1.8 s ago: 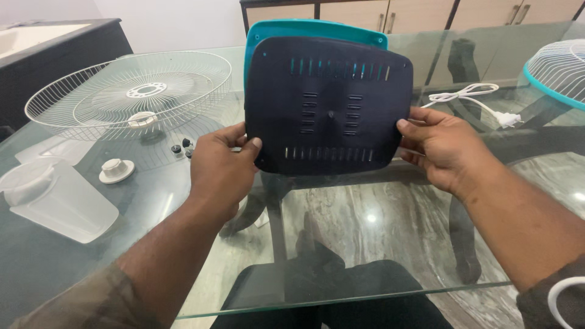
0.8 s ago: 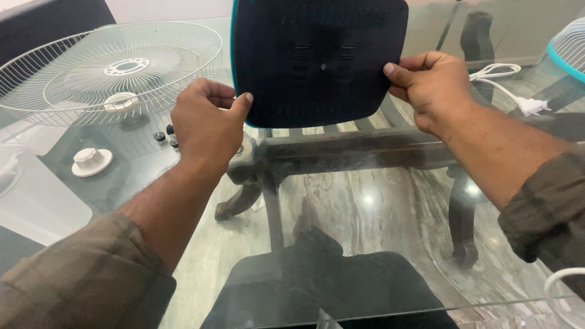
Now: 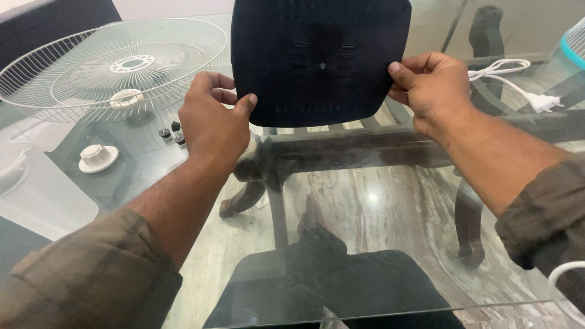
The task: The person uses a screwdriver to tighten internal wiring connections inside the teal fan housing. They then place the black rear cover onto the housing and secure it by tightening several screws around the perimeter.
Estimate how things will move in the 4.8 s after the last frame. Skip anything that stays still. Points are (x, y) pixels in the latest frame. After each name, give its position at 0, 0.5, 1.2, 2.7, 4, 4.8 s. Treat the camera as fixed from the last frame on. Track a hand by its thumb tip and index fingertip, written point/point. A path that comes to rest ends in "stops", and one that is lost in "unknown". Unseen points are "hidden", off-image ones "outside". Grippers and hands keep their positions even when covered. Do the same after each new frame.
black vented plastic cover: (321, 55) (323, 52) (327, 49) (324, 52) (381, 35) (332, 56)
left hand: (252, 100)/(232, 92) (256, 88)/(230, 73) (262, 67)/(246, 53) (275, 99)/(244, 66) (338, 89)/(304, 57) outside
right hand: (392, 66)/(398, 68) (395, 59)/(402, 57) (393, 44)/(374, 53) (355, 103)/(389, 57) (408, 70)/(417, 46) (364, 100)/(386, 60)

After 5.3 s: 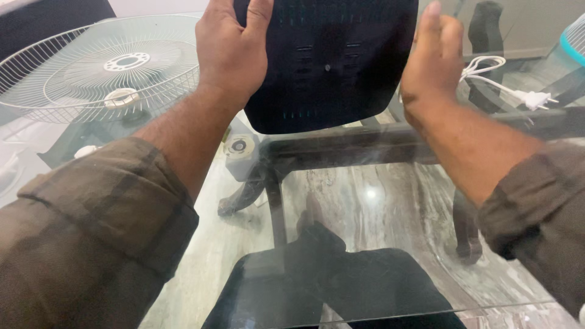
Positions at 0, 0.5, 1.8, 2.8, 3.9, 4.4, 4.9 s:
black rubber foot with screw: (174, 138) (174, 138) (174, 138) hidden (249, 111) (265, 133) (255, 133)
left hand: outside/(254, 5) outside (258, 113)/(247, 79) (176, 131)/(171, 131) (247, 107)/(255, 112) (262, 133)/(247, 116) (256, 137)/(252, 126)
right hand: (432, 12)/(424, 25) outside (389, 71)/(375, 70) (388, 71)/(373, 73) (387, 69)/(372, 75) (386, 71)/(375, 80) (387, 70)/(376, 79)

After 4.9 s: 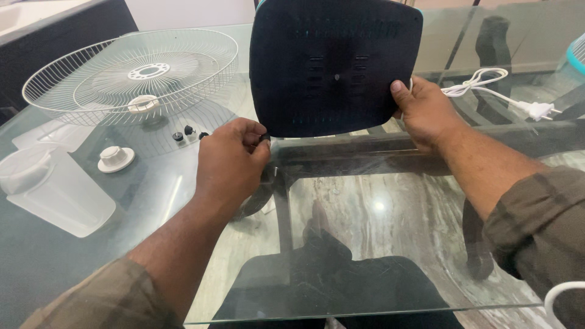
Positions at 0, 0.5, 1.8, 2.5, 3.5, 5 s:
teal fan housing: hidden hidden hidden hidden (258, 9) (257, 32)
black rubber foot with screw: (265, 137) (270, 111) (273, 116) (274, 119) (276, 121) (270, 127)
left hand: (266, 142)/(262, 131) (272, 117)/(271, 106) (275, 123)/(271, 111) (275, 122)/(275, 115) (275, 129)/(276, 125) (268, 128)/(251, 98)
right hand: (391, 81)/(381, 89) (392, 80)/(381, 78) (288, 115)/(286, 122) (280, 124)/(280, 121) (280, 125)/(276, 124) (273, 131)/(279, 135)

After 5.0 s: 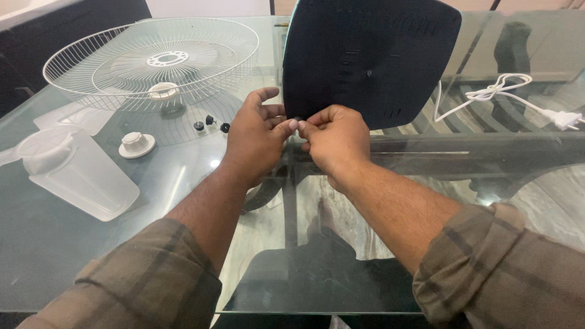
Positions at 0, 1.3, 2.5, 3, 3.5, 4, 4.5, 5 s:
teal fan housing: (291, 23) outside stops
yellow-handled screwdriver: hidden (236, 146) (303, 170) (315, 184) (316, 133) (326, 148) stops
left hand: (294, 121)/(277, 90) (299, 127)/(279, 79) (301, 127)/(293, 88) (299, 126)/(284, 94) stops
right hand: (299, 124)/(304, 129) (252, 199)/(237, 169) (310, 197)/(295, 200) (326, 178)/(311, 168) (326, 146)/(317, 142) (336, 155)/(323, 138) (338, 155)/(321, 138) (340, 153)/(320, 141)

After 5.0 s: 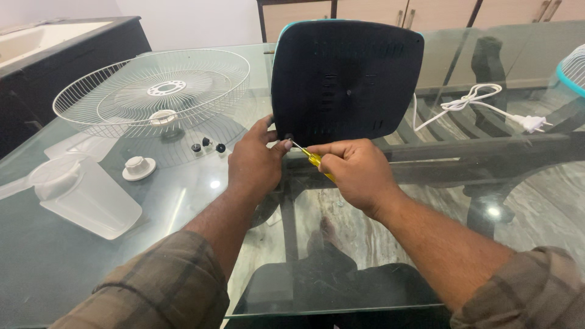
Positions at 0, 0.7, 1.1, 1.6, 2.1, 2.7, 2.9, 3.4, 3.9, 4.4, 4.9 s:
yellow-handled screwdriver: (314, 160) (311, 161) (308, 164) (306, 169) (304, 170) (308, 165) (307, 168) (306, 169) (304, 166) (303, 169) (299, 155)
right hand: (325, 164)/(307, 154) (317, 159)/(303, 155) (317, 159)/(301, 152) (300, 163)/(297, 171) (311, 160)/(300, 168) (315, 156)/(302, 162) (299, 158)/(298, 167) (296, 155)/(291, 164) (305, 151)/(294, 165) (297, 153)/(294, 168) (296, 158)/(296, 166)

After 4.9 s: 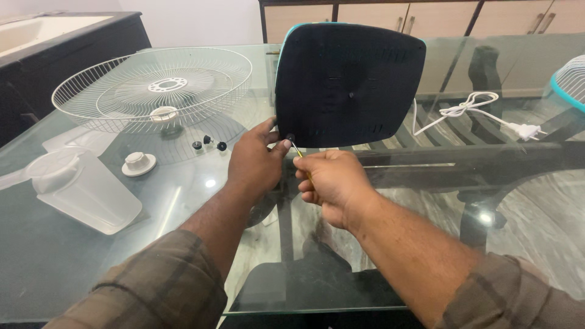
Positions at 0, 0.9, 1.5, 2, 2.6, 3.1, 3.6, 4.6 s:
yellow-handled screwdriver: (301, 156) (301, 157) (303, 157) (307, 165) (299, 155) (307, 167) (300, 158) (344, 165)
right hand: (298, 159)/(297, 167) (300, 156)/(297, 169) (295, 163)/(300, 164) (305, 149)/(299, 163) (298, 157)/(292, 169) (305, 148)/(292, 161) (296, 156)/(293, 172) (325, 138)/(332, 158)

